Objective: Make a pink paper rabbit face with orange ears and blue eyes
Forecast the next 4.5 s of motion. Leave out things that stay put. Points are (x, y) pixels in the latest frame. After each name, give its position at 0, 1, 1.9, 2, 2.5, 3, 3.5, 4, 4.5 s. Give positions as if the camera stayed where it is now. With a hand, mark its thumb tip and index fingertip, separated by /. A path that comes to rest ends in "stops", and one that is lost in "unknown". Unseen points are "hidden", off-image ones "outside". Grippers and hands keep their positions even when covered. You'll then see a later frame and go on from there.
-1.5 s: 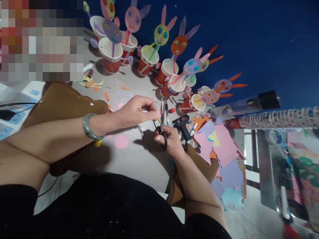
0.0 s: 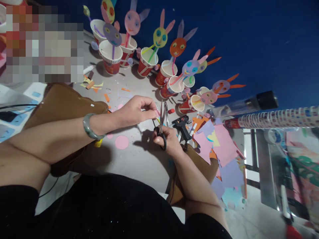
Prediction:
black-handled scissors: (161, 126) (159, 127) (161, 126) (161, 126) (168, 121) (166, 119) (165, 123) (158, 126) (148, 128)
small pink paper circle: (158, 113) (157, 116) (158, 115) (158, 114) (153, 124) (122, 129) hidden hidden hidden
left hand: (157, 114)/(154, 117) (156, 116)/(153, 118) (160, 115)/(155, 117) (159, 114)/(155, 117) (151, 126)/(149, 125) (119, 128)/(119, 130) (104, 140)/(105, 142) (104, 140)/(107, 136) (103, 139)/(103, 136)
right hand: (152, 138)/(156, 137) (149, 140)/(159, 140) (151, 136)/(160, 139) (151, 135)/(160, 139) (156, 124)/(159, 133) (154, 121)/(158, 130) (152, 124)/(158, 133) (146, 126)/(154, 133) (138, 132)/(152, 136)

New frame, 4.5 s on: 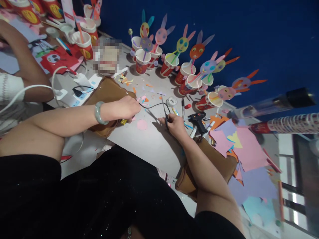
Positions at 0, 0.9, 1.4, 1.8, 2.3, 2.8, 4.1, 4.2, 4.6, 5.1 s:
black-handled scissors: (166, 116) (163, 121) (167, 124) (164, 122) (163, 122) (150, 113) (157, 117) stops
orange paper strip: hidden hidden hidden hidden hidden (135, 98) (138, 97) (140, 97) (142, 94) (140, 97)
left hand: (129, 119)/(130, 117) (139, 97)/(135, 91) (135, 97)/(130, 89) (136, 91)/(126, 87) (133, 91)/(127, 88) (132, 96)/(131, 95) (135, 96)/(135, 95) (137, 96)/(137, 96) (140, 97)/(136, 96) (138, 97)/(135, 95)
right hand: (157, 117)/(169, 124) (161, 130)/(166, 131) (157, 133)/(165, 133) (155, 135)/(162, 133) (164, 131)/(171, 130) (155, 126)/(157, 125) (140, 99)/(142, 99) (141, 97)/(144, 95) (140, 94)/(145, 92) (143, 97)/(146, 94)

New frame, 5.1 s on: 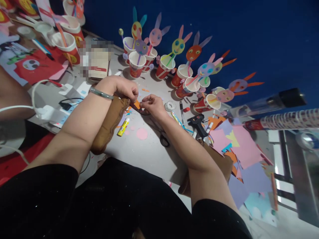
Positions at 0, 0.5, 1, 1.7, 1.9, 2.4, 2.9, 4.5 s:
orange paper strip: (137, 104) (136, 103) (136, 102) (137, 100) (138, 100) stops
left hand: (135, 105)/(131, 103) (133, 101)/(129, 100) (133, 102)/(129, 100) (133, 103)/(129, 100) (134, 103)/(130, 100) (134, 104)/(129, 100) (135, 103)/(129, 100) (134, 97)/(131, 97)
right hand: (140, 105)/(143, 101) (145, 121)/(146, 121) (156, 137)/(156, 138) (143, 150)/(146, 135) (145, 150)/(149, 136) (150, 151)/(152, 136) (149, 150)/(151, 135) (222, 146)/(225, 145)

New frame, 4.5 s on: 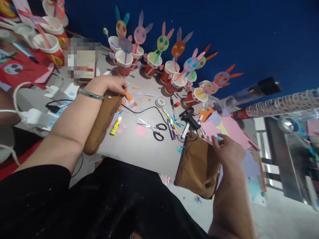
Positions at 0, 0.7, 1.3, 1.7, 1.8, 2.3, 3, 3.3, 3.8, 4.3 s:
black-handled scissors: (152, 128) (152, 128) (152, 128) (152, 128) (152, 128) (152, 128) (152, 128) (152, 128) (156, 128) (174, 118)
orange paper strip: (128, 96) (129, 97) (129, 96) (135, 98) (136, 100) (135, 105) (138, 101) (143, 98) (154, 94) (151, 84)
left hand: (124, 95)/(122, 96) (125, 95)/(122, 96) (125, 95)/(124, 96) (133, 97)/(131, 98) (134, 99)/(133, 100) (133, 105)/(132, 106) (137, 104)/(136, 106) (141, 102)/(141, 103) (151, 99)/(152, 99) (151, 90)/(151, 88)
right hand: (212, 136)/(215, 135) (215, 135)/(217, 136) (214, 136)/(217, 137) (209, 123)/(208, 122) (186, 120)/(185, 119) (134, 106)/(138, 108) (137, 101)/(142, 105) (156, 124)/(159, 123) (163, 133)/(165, 132) (170, 125)/(180, 125)

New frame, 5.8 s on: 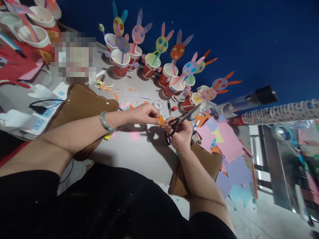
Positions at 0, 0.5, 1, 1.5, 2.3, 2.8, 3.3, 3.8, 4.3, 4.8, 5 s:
black-handled scissors: (180, 119) (170, 134) (184, 129) (170, 126) (165, 126) (164, 124) (166, 125) (166, 126) (166, 125) (171, 123) (168, 124)
orange paper strip: (161, 121) (159, 119) (161, 117) (158, 98) (156, 99) (157, 103) (158, 107) (158, 112) (157, 111) (155, 109) (145, 107)
left hand: (161, 124)/(153, 123) (158, 122)/(157, 125) (162, 119)/(160, 120) (156, 96)/(157, 100) (155, 94)/(156, 100) (155, 100)/(157, 104) (161, 111)/(158, 110) (159, 116)/(156, 114) (159, 114)/(156, 113) (154, 109)/(153, 110) (144, 106)/(142, 109)
right hand: (161, 124)/(172, 126) (157, 130)/(168, 132) (164, 128)/(172, 130) (172, 141)/(167, 139) (168, 141)/(163, 140) (168, 139)/(164, 140) (174, 139)/(166, 143) (177, 140)/(168, 145) (176, 136)/(171, 145) (176, 128)/(171, 138) (161, 130)/(167, 136)

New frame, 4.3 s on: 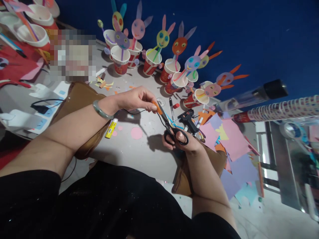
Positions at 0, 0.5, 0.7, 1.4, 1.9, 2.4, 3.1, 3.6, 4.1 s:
black-handled scissors: (168, 123) (173, 120) (170, 121) (160, 123) (160, 124) (155, 124) stops
orange paper strip: (159, 108) (157, 106) (146, 104) (126, 120) (126, 120) (126, 120) (126, 120) (126, 120) hidden
left hand: (160, 112)/(157, 111) (155, 107)/(154, 108) (145, 103)/(143, 107) (125, 119)/(124, 116) (130, 117)/(123, 114) (132, 113)/(126, 111) (153, 101)/(149, 100) (132, 161)/(130, 164) (121, 128)/(123, 132)
right hand: (179, 133)/(173, 143) (178, 125)/(173, 136) (163, 128)/(170, 134) (162, 128)/(169, 131) (162, 128)/(167, 130) (159, 131)/(164, 129) (140, 148)/(142, 135) (141, 155)/(142, 137) (168, 136)/(167, 130)

